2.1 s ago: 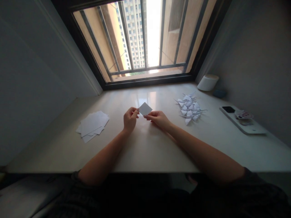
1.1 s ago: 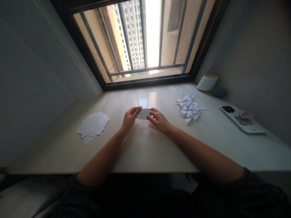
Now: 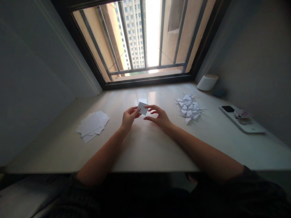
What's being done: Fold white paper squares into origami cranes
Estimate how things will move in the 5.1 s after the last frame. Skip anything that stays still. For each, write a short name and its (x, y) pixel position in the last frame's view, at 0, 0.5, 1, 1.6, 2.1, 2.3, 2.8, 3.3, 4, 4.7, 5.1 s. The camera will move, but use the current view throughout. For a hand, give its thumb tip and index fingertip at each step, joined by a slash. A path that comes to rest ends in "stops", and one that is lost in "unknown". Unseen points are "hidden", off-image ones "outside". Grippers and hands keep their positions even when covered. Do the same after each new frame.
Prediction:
right hand: (145, 119)/(146, 108) (147, 114)/(146, 110) (151, 108)/(150, 111) stops

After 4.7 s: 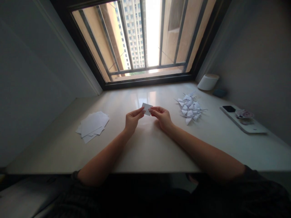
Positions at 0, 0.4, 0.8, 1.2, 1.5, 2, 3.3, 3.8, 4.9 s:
folded white paper square: (147, 109) (147, 109) (147, 109) (148, 109) (146, 110) (146, 109) (146, 109) (149, 115) (144, 110)

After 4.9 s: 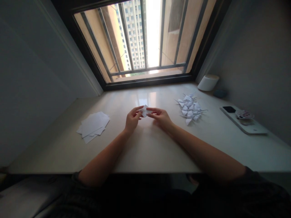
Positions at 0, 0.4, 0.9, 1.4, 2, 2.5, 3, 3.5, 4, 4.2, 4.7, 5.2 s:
left hand: (143, 111)/(143, 107) (149, 115)/(145, 106) (149, 115)/(146, 107) (146, 113)/(144, 108) (145, 112)/(144, 109) (144, 111)/(144, 108) (144, 111)/(144, 109) (146, 113)/(142, 105) (146, 112)/(142, 104) (146, 112)/(141, 103) (147, 114)/(144, 109) (148, 114)/(145, 110)

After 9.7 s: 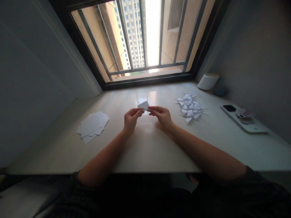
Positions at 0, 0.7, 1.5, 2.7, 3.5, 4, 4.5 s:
folded white paper square: (144, 107) (144, 106) (144, 106) (144, 107) (146, 117) (147, 109) (146, 111)
right hand: (149, 110)/(149, 107) (150, 109)/(150, 107) (149, 110)/(150, 109) (148, 111)/(151, 111) (147, 114)/(146, 112) (146, 116)/(147, 105) (148, 113)/(147, 109)

